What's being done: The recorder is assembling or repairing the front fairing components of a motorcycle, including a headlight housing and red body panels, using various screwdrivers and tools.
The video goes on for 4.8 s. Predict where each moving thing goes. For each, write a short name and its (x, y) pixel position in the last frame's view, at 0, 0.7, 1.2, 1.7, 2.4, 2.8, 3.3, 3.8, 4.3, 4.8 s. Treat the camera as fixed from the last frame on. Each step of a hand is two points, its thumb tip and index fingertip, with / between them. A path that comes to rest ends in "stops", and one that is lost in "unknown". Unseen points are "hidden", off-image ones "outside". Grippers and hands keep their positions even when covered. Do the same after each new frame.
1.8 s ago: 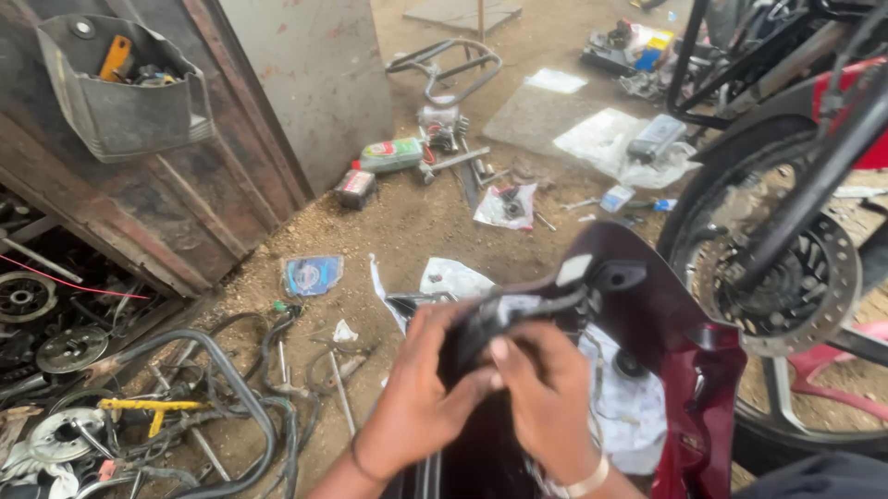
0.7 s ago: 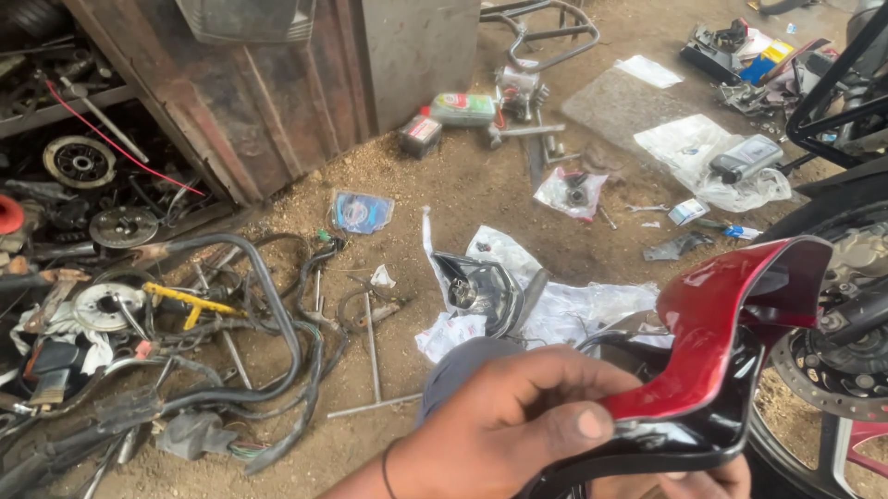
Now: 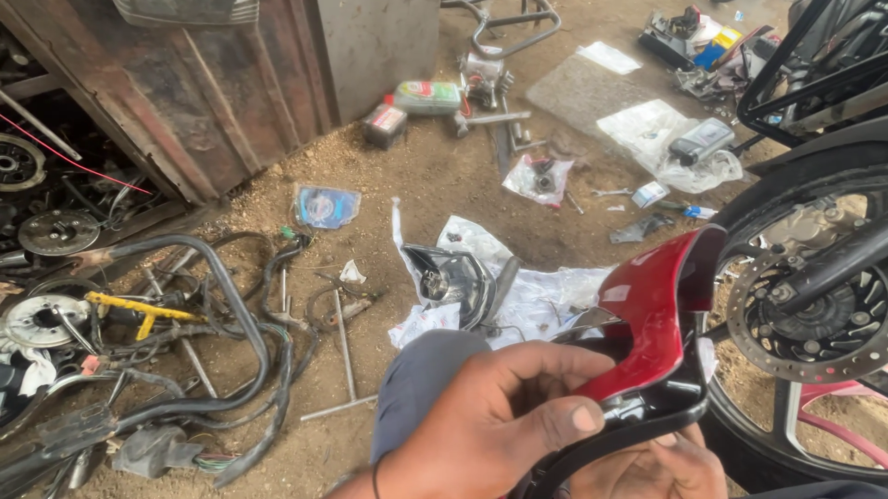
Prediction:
red and black headlight fairing: (645, 367) (590, 446) (570, 457) (594, 433) (579, 419) (576, 429) (583, 413) (588, 417) (566, 405) (541, 394)
left hand: (589, 409)/(605, 373) (547, 410)/(559, 373) (543, 402)/(548, 376) (545, 373)/(530, 366) (536, 339)/(581, 285) (536, 336)/(571, 285) (536, 337)/(569, 292) (515, 344)/(554, 294) (504, 348)/(545, 297) (498, 314)/(500, 325)

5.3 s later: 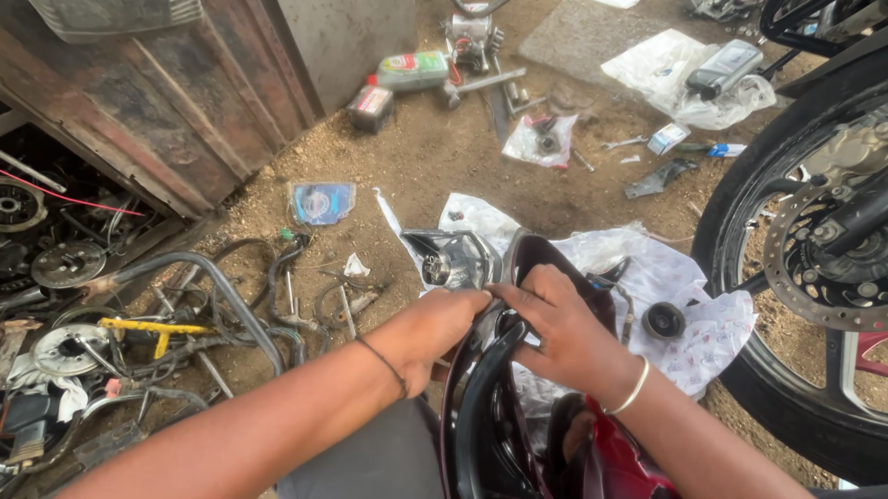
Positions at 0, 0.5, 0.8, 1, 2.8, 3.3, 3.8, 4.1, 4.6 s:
red and black headlight fairing: (534, 391) (531, 396) (527, 400) (523, 400) hidden (523, 350) (611, 375) (607, 412) (670, 426)
green-handled screwdriver with yellow shaft: hidden hidden hidden hidden hidden hidden outside (699, 438) (670, 435)
left hand: (487, 301)/(498, 329) (517, 294)/(498, 338) (514, 302)/(505, 326) (514, 301)/(507, 320) unknown
right hand: (504, 346)/(493, 287) (507, 349)/(485, 302) (502, 350)/(479, 302) (498, 353)/(478, 304) (761, 450)/(753, 448) (806, 450)/(777, 423) outside (729, 477)/(661, 400) (702, 491)/(660, 471)

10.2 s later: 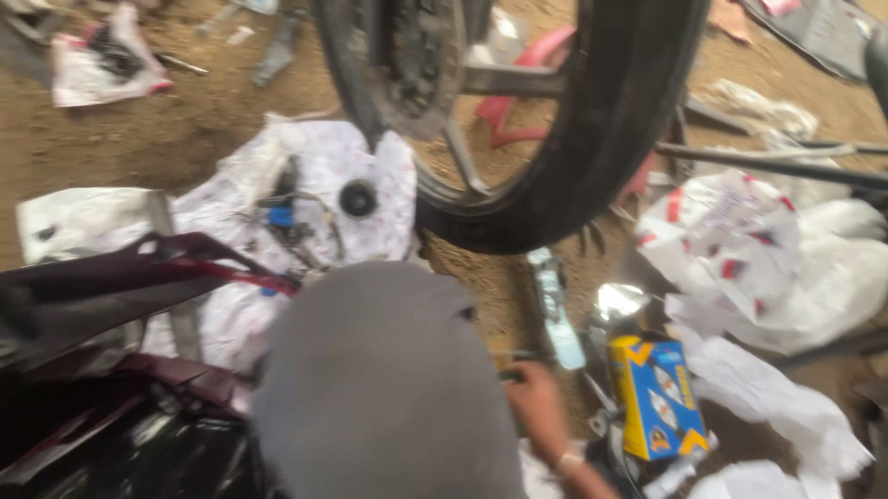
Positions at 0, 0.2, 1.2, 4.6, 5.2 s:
red and black headlight fairing: hidden (100, 431) (136, 400) stops
green-handled screwdriver with yellow shaft: (508, 371) hidden hidden hidden (256, 497)
right hand: (508, 386)/(507, 375) (525, 357)/(519, 347) unknown

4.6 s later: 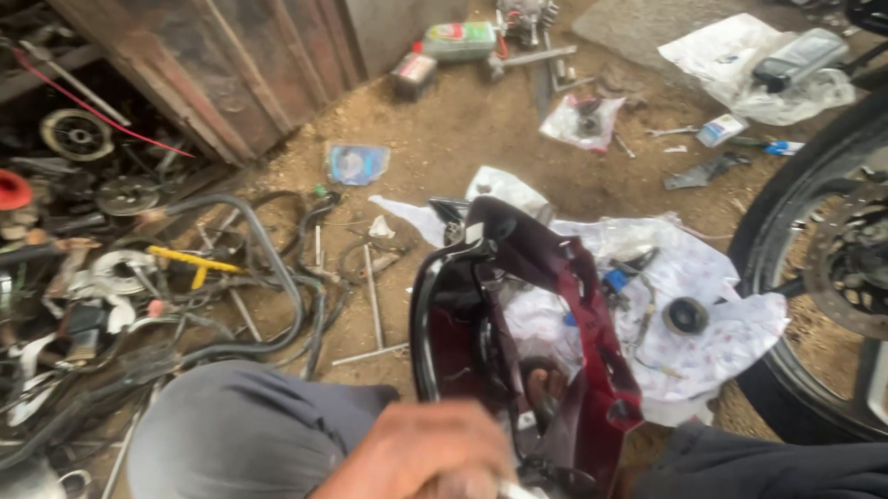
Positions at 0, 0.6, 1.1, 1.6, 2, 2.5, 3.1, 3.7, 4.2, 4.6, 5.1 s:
red and black headlight fairing: (524, 340) (524, 340) (524, 340) (524, 340) (524, 340) (524, 340) (518, 341) (520, 339) (561, 359) (595, 360) (595, 367)
green-handled screwdriver with yellow shaft: hidden (621, 483) (614, 470) (704, 437) (722, 374) (665, 384) stops
left hand: (484, 473)/(490, 464) (521, 458)/(518, 464) (510, 441)/(511, 424) (417, 395)/(432, 411) (407, 371)/(406, 359) (584, 382)/(575, 308) (399, 309)/(400, 312) (448, 310)/(470, 318) (509, 347)/(516, 301) (567, 325)/(569, 289) (572, 327)/(576, 292)

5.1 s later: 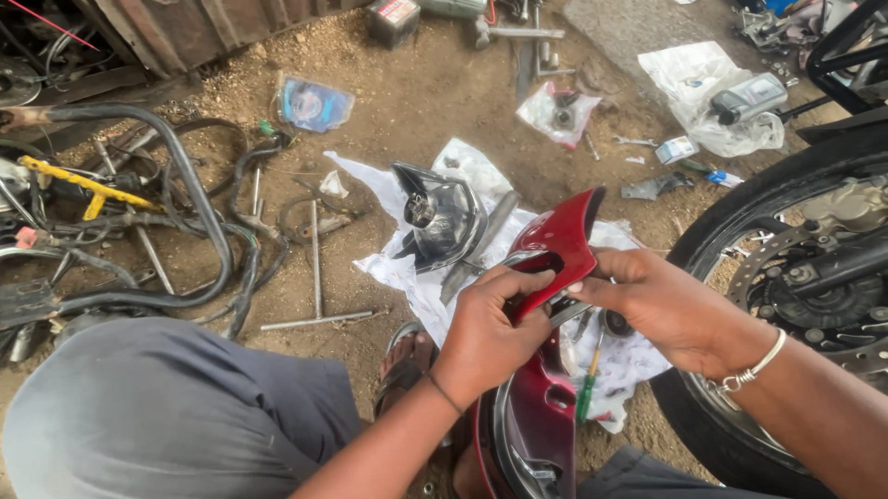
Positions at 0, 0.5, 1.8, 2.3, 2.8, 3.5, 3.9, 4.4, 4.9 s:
left hand: (545, 313)/(554, 278) (548, 315)/(558, 278) (541, 308)/(553, 270) (552, 293)/(557, 258) (552, 299)/(558, 264) (551, 299)/(557, 268) (547, 301)/(554, 267) (551, 296)/(553, 262) (552, 291)/(552, 264)
right hand: (574, 291)/(553, 285) (576, 295)/(557, 288) (565, 290)/(547, 280) (566, 292)/(567, 304) (570, 280)/(555, 278) (572, 283)/(557, 279) (563, 284)/(551, 283) (569, 283)/(565, 289) (559, 289)/(561, 297)

